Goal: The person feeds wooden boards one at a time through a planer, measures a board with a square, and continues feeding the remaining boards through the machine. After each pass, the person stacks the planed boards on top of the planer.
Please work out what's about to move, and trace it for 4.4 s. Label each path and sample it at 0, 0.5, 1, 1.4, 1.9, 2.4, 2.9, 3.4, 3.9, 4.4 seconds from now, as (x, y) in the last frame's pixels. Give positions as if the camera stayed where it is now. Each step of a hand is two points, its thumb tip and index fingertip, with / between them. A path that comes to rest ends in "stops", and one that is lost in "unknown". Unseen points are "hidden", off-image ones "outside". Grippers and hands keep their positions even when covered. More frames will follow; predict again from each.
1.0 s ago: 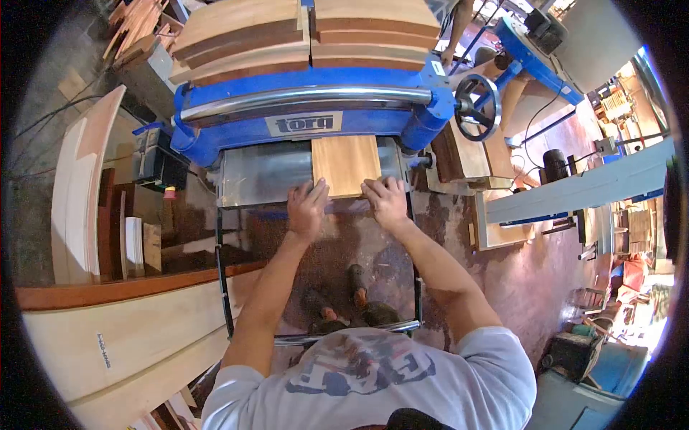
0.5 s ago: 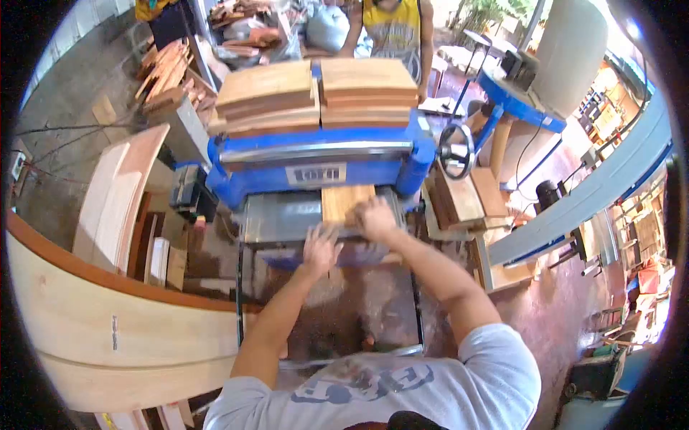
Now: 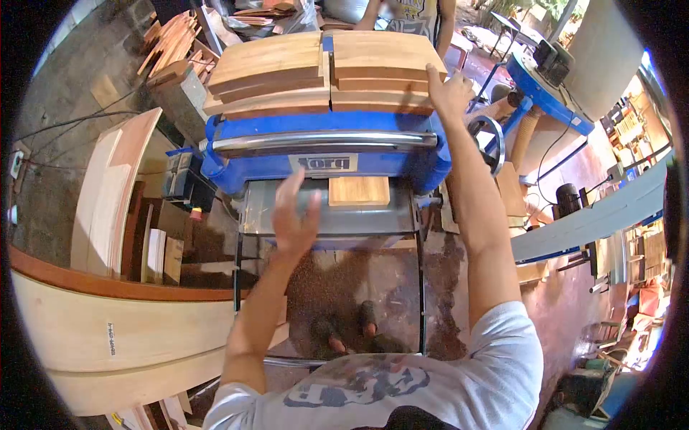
short pinkish wooden board: (385, 54) (398, 67) (357, 251) (355, 227) (355, 211) (355, 200) (351, 193) (345, 184) hidden hidden
short pale streaked wooden board: (267, 60) (267, 60) (267, 60) (267, 60) (267, 60) (267, 60) (267, 60) (268, 63) (299, 206) (351, 240)
left hand: (317, 195)/(301, 173) (359, 82)/(338, 79) (328, 292)/(335, 283) (345, 262)/(351, 260) (342, 249)/(337, 236) (334, 227)/(337, 215) (334, 222)/(334, 207) (216, 74)/(214, 81) (271, 260)/(260, 242) (346, 277)/(341, 268)
right hand: (430, 70)/(454, 70) (442, 83)/(449, 91) (395, 220)/(405, 211) (370, 273)/(376, 242) (379, 245)/(377, 230) (374, 224)/(375, 211) (364, 224)/(362, 208) (295, 78)/(325, 61) (343, 199)/(379, 165) (355, 296)/(382, 250)

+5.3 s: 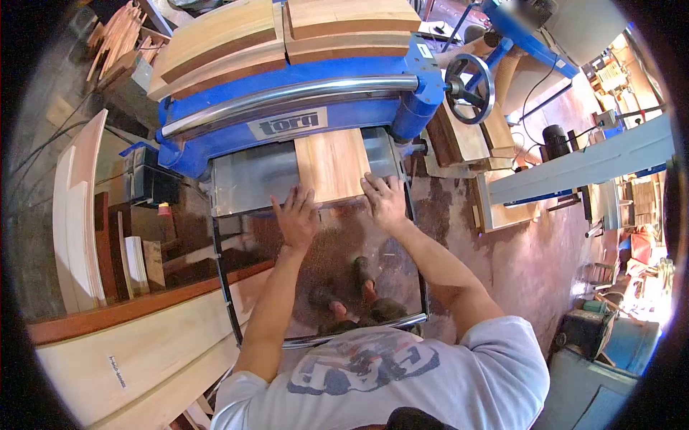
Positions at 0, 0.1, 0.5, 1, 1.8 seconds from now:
short pale streaked wooden board: (333, 166) (332, 164) (331, 161) (328, 149) (328, 149)
short yellowish wooden board: (216, 37) (216, 37) (216, 37) (216, 33) (206, 64)
left hand: (315, 206)/(310, 192) (314, 202)/(310, 187) (315, 190)/(306, 176) (161, 57)/(159, 76) (161, 104)/(170, 109)
right hand: (365, 198)/(364, 181) (364, 193)/(364, 176) (354, 186)/(358, 172) (351, 100)/(356, 80) (346, 110)/(363, 78)

